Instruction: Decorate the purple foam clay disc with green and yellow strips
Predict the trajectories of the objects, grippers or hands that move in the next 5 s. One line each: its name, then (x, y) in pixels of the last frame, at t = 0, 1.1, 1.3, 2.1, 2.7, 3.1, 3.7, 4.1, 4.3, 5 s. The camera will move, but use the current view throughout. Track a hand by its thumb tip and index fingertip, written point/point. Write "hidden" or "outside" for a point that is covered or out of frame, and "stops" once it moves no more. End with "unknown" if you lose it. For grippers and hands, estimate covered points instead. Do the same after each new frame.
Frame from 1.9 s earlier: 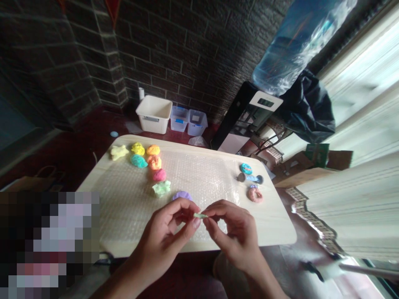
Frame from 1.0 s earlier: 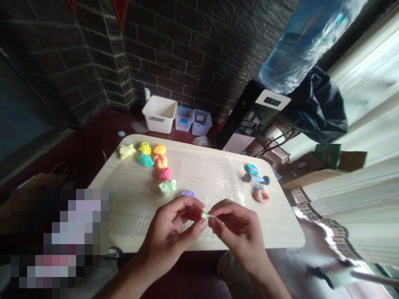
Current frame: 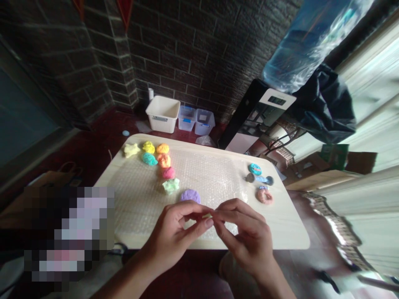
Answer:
left hand: (213, 219)/(216, 216) (208, 213)/(210, 226) (209, 214)/(211, 224) (211, 215)/(209, 220) (211, 214)/(210, 228) (213, 217)/(214, 218) (209, 214)/(213, 221) (209, 211)/(211, 216) (209, 210)/(211, 213) (211, 214)/(212, 216)
right hand: (216, 221)/(208, 217) (217, 226)/(204, 211) (217, 226)/(204, 210) (217, 229)/(205, 210) (215, 221)/(207, 213) (216, 219)/(209, 214) (217, 226)/(208, 209) (218, 228)/(209, 206) (217, 230)/(210, 203) (218, 235)/(208, 208)

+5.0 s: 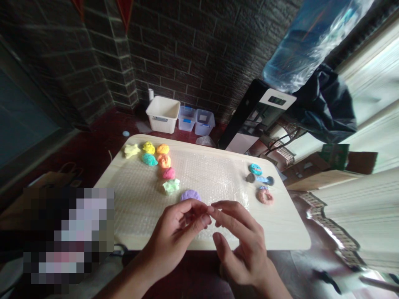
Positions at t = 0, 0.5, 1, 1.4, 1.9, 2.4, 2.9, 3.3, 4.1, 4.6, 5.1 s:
small pale green clay strip: (211, 213) (212, 215) (216, 217) (212, 216) (216, 216) (209, 221) (211, 219) (215, 221) hidden hidden hidden
left hand: (212, 215)/(213, 217) (210, 211)/(213, 228) (209, 211)/(215, 230) (212, 221)/(213, 221) (211, 224)/(211, 215) (215, 230)/(215, 218) (216, 226)/(217, 220) (218, 226)/(221, 221) (214, 220)/(216, 224) stops
right hand: (218, 237)/(209, 209) (218, 218)/(213, 207) (221, 216)/(218, 213) (216, 219)/(214, 213) (221, 215)/(219, 211) (216, 224)/(215, 220) (215, 225)/(215, 213) (218, 228)/(208, 217) (220, 233)/(206, 214) (217, 234)/(204, 212) (216, 238)/(204, 210)

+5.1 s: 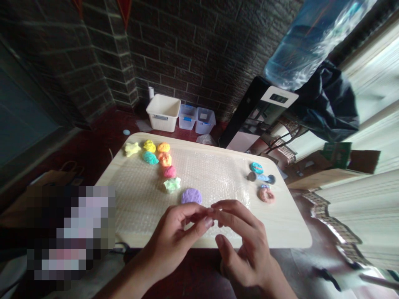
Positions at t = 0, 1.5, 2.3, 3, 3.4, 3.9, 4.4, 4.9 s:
left hand: (214, 219)/(217, 223) (213, 235)/(215, 242) (220, 213)/(225, 224) (219, 214)/(225, 228) (217, 213)/(219, 226) (216, 207)/(222, 226) (224, 218)/(230, 223) (228, 227)/(230, 214)
right hand: (218, 237)/(206, 208) (214, 275)/(209, 225) (220, 245)/(214, 208) (224, 245)/(215, 209) (221, 242)/(213, 208) (222, 243)/(218, 205) (228, 223)/(221, 215) (229, 218)/(226, 214)

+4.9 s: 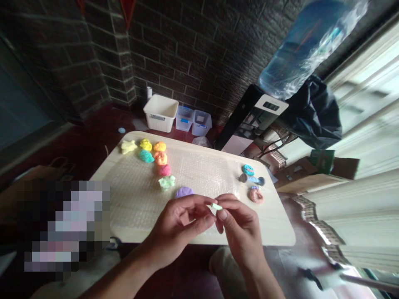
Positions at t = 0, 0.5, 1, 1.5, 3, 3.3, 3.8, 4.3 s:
small pale green clay strip: (214, 208) (211, 213) (212, 213) (213, 214) (213, 213) (214, 211) (211, 215) (203, 208)
left hand: (216, 218)/(219, 207) (214, 216)/(212, 215) (214, 216)/(214, 216) (216, 218)/(213, 215) (215, 218)/(207, 202) (212, 210)/(207, 198) (209, 212)/(207, 200) (202, 208)/(198, 196)
right hand: (218, 212)/(216, 208) (221, 225)/(215, 206) (219, 234)/(209, 209) (222, 233)/(212, 210) (217, 233)/(209, 209) (216, 218)/(213, 204) (213, 212)/(209, 213) (203, 212)/(198, 206)

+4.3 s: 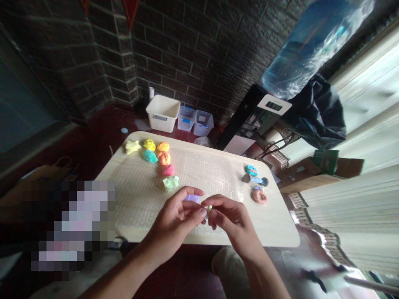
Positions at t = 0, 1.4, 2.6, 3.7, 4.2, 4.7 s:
small pale green clay strip: (209, 208) (193, 196) (189, 197) stops
left hand: (208, 208)/(203, 196) (180, 206)/(182, 198) (179, 206)/(182, 196) (179, 203)/(183, 194) stops
right hand: (209, 212)/(204, 206) (190, 197)/(191, 203) (188, 198)/(187, 197) (191, 196)/(194, 188) (189, 199)/(194, 188) (189, 201)/(193, 192)

